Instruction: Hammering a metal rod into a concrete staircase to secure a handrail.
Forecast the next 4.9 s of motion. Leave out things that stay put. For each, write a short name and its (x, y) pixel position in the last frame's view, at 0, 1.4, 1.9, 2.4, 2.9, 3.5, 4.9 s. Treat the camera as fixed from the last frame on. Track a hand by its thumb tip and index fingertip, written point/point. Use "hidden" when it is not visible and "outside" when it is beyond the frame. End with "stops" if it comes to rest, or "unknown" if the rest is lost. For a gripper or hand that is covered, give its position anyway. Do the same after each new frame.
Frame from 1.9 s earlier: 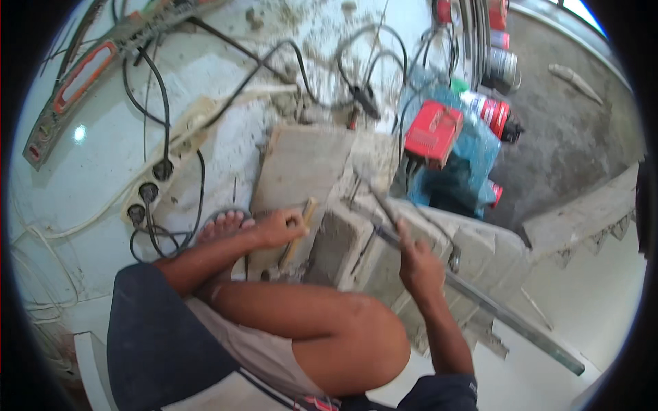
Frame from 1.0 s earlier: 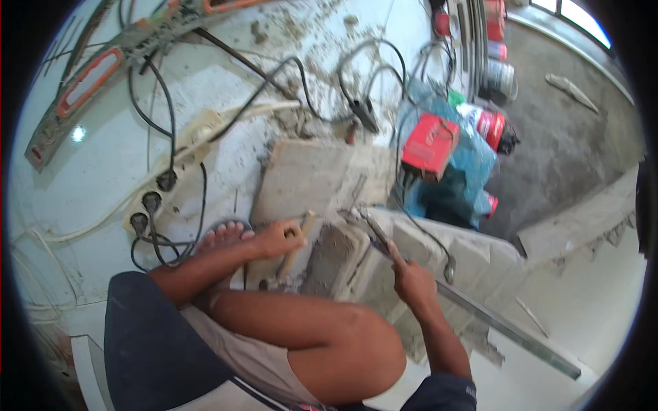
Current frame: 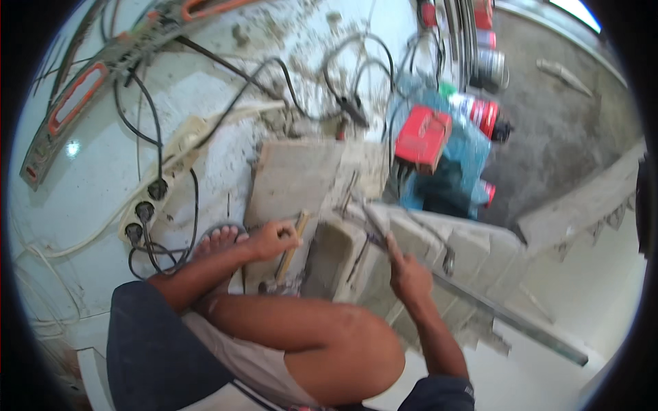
metal-handled claw hammer: (375, 225) (375, 231) (385, 231) (391, 232) (391, 227) (379, 239) (385, 238)
left hand: (298, 248)/(289, 249) (302, 235)/(296, 236) (297, 238)/(289, 242) stops
right hand: (393, 266)/(388, 238) (393, 265)/(391, 239) (393, 274)/(399, 249) (392, 272)/(402, 250) (393, 269)/(403, 245) (391, 270)/(394, 246) (389, 273)/(395, 251)

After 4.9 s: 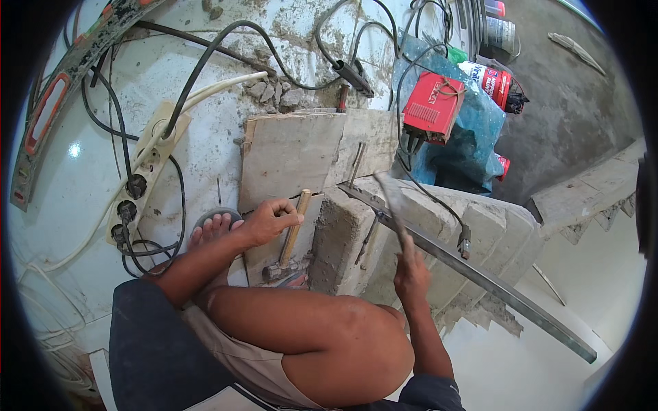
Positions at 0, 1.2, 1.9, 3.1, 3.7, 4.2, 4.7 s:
metal-handled claw hammer: (397, 218) (392, 213) (390, 226) (388, 196) (372, 196) (351, 266) (352, 284)
left hand: (302, 219)/(293, 223) (303, 221)/(294, 225) (303, 216)/(295, 221) (297, 219)/(290, 223) (292, 222)/(286, 226) (277, 221)/(271, 223) (290, 188)/(285, 191)
right hand: (401, 256)/(407, 232) (397, 255)/(400, 234) (393, 264)/(399, 242) (415, 229)/(402, 197) (399, 243)/(393, 210) (363, 306)/(370, 280) (361, 314)/(366, 304)

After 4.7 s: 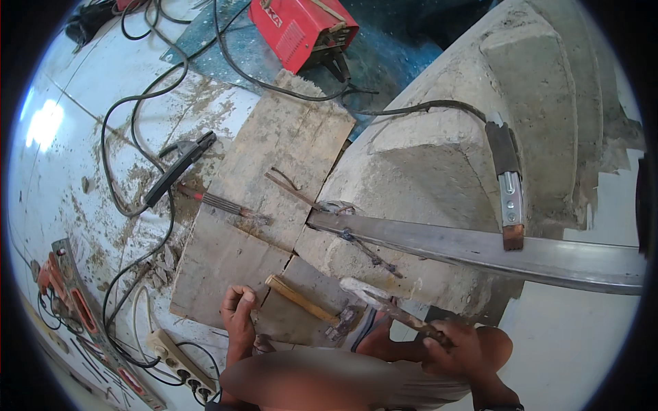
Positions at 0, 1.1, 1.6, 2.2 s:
metal-handled claw hammer: (399, 313) (308, 254) (310, 250) (303, 248)
left hand: (251, 295)/(253, 297) (307, 293)/(301, 273) (298, 281)/(297, 264) (296, 288)/(288, 267)
right hand: (426, 344)/(431, 326) (303, 307)/(308, 298) (288, 299)/(291, 291) (283, 304)/(283, 290)

